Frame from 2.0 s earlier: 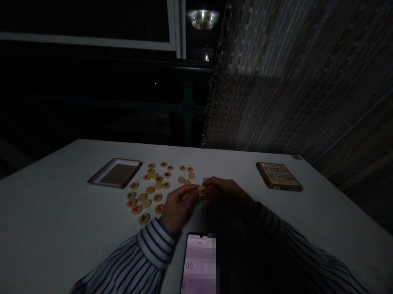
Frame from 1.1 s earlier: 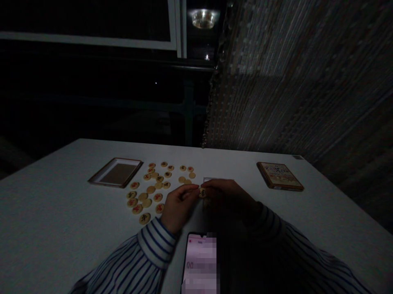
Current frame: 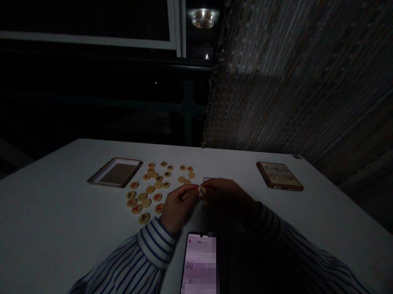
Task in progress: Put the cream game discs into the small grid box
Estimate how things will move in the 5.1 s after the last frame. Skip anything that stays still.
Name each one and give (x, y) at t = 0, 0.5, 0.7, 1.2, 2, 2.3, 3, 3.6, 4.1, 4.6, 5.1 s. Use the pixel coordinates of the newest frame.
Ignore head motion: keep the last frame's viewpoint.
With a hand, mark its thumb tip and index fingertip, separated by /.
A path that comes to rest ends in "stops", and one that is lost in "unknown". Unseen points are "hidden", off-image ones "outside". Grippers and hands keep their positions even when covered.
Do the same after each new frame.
cream game disc with dark character: (202, 191) (203, 191) (203, 191) (208, 188) (215, 191) (215, 194) (214, 197) stops
left hand: (201, 190)/(200, 187) (201, 192)/(200, 188) (201, 192)/(201, 188) (201, 197)/(205, 193) (206, 208)/(210, 197) (207, 208)/(211, 197) (206, 209)/(211, 198) (205, 209)/(210, 197) (205, 209)/(210, 197) (206, 210)/(211, 197) (199, 202)/(202, 191)
right hand: (205, 195)/(200, 190) (203, 199)/(201, 189) (204, 199)/(201, 189) (209, 193)/(208, 186) (217, 198)/(218, 193) (216, 198)/(219, 194) (216, 198)/(219, 198) (217, 201)/(220, 199) (217, 202)/(220, 200) (216, 202)/(220, 198) (220, 186)/(218, 185)

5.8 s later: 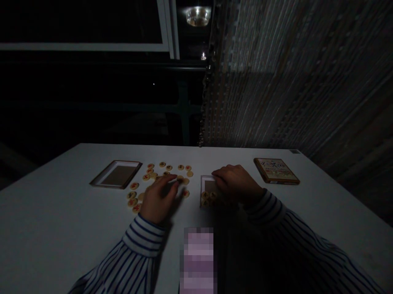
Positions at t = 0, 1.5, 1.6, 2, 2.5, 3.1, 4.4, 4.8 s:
left hand: (179, 184)/(179, 177) (125, 190)/(128, 186) (122, 190)/(124, 186) (119, 191)/(123, 188) (124, 196)/(129, 188) (125, 200)/(132, 189) (127, 196)/(130, 190) (127, 194)/(127, 188)
right hand: (216, 178)/(213, 176) (192, 175)/(187, 173) (188, 175)/(184, 173) (177, 179)/(175, 178) (160, 186)/(159, 186) (136, 187)/(134, 188) (133, 189)/(129, 192) (132, 185)/(127, 189)

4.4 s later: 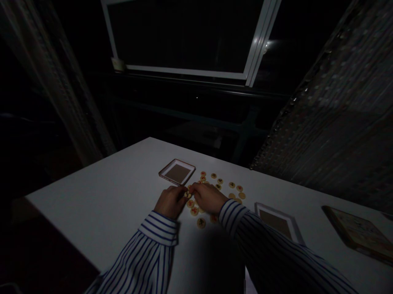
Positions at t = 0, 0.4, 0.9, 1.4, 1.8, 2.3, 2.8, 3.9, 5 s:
cream game disc with dark character: (187, 194) (189, 193) (191, 194) (192, 193) (198, 195) (207, 196) (221, 199) (247, 206) (266, 210)
left hand: (187, 196)/(189, 192) (189, 195)/(189, 189) (191, 197)/(191, 190) (192, 198)/(191, 189) (197, 199)/(196, 191) (206, 202)/(207, 193) (219, 204)/(220, 195) (245, 211)/(248, 202) (263, 215)/(266, 208)
right hand: (196, 193)/(190, 193) (197, 189)/(191, 191) (201, 190)/(194, 192) (208, 189)/(200, 190) (216, 191)/(208, 192) (230, 194)/(221, 194) (243, 198)/(233, 196) (271, 209)/(260, 205) (276, 213)/(267, 209)

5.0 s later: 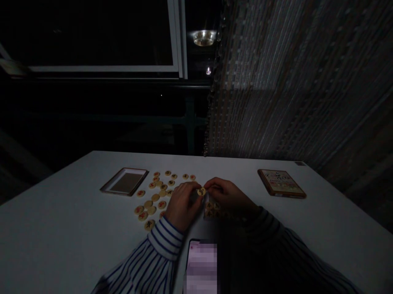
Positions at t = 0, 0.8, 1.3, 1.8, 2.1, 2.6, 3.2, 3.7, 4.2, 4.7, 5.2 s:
cream game disc with dark character: (201, 191) (207, 196) (207, 196) stops
left hand: (200, 196)/(201, 188) (206, 201)/(206, 194) (206, 200)/(208, 195) (204, 197)/(207, 196) stops
right hand: (209, 190)/(204, 189) (211, 196)/(209, 193) stops

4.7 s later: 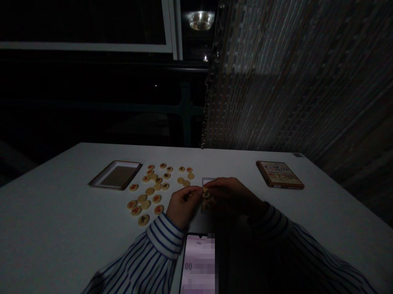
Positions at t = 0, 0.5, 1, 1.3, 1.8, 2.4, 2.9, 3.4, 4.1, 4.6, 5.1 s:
cream game disc with dark character: (206, 194) (205, 192) (206, 193) (206, 192) (206, 192) (205, 192) (204, 190) (205, 190) (216, 187) (221, 192) (222, 195)
right hand: (209, 191)/(203, 189) (209, 191)/(204, 187) (209, 191)/(205, 189) (209, 191)/(204, 190) (210, 191)/(205, 188) (209, 191)/(205, 187) (205, 198)/(202, 187) (207, 195)/(204, 188) (218, 192)/(216, 185) (223, 196)/(224, 191) (224, 197)/(226, 195)

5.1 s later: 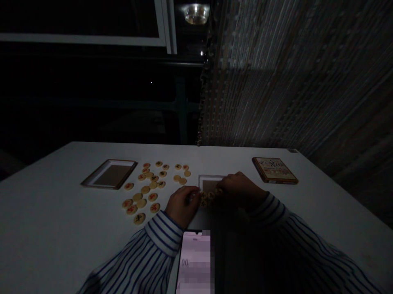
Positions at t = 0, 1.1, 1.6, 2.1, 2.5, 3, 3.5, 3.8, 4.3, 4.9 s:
left hand: (198, 194)/(200, 190) (198, 194)/(200, 192) (198, 195)/(199, 192) (198, 195)/(199, 192) (194, 190)/(195, 187) (177, 181)/(177, 178) (165, 179)/(165, 176) (142, 179)/(142, 177) (113, 185)/(116, 185) (113, 182)/(118, 181)
right hand: (220, 193)/(222, 192) (223, 199)/(225, 197) (219, 197)/(223, 195) (215, 199)/(218, 198) (217, 179)/(214, 178) (223, 169)/(217, 166) (227, 167)/(221, 163) (228, 166)/(221, 163) (219, 173)/(213, 171) (210, 182)/(205, 179)

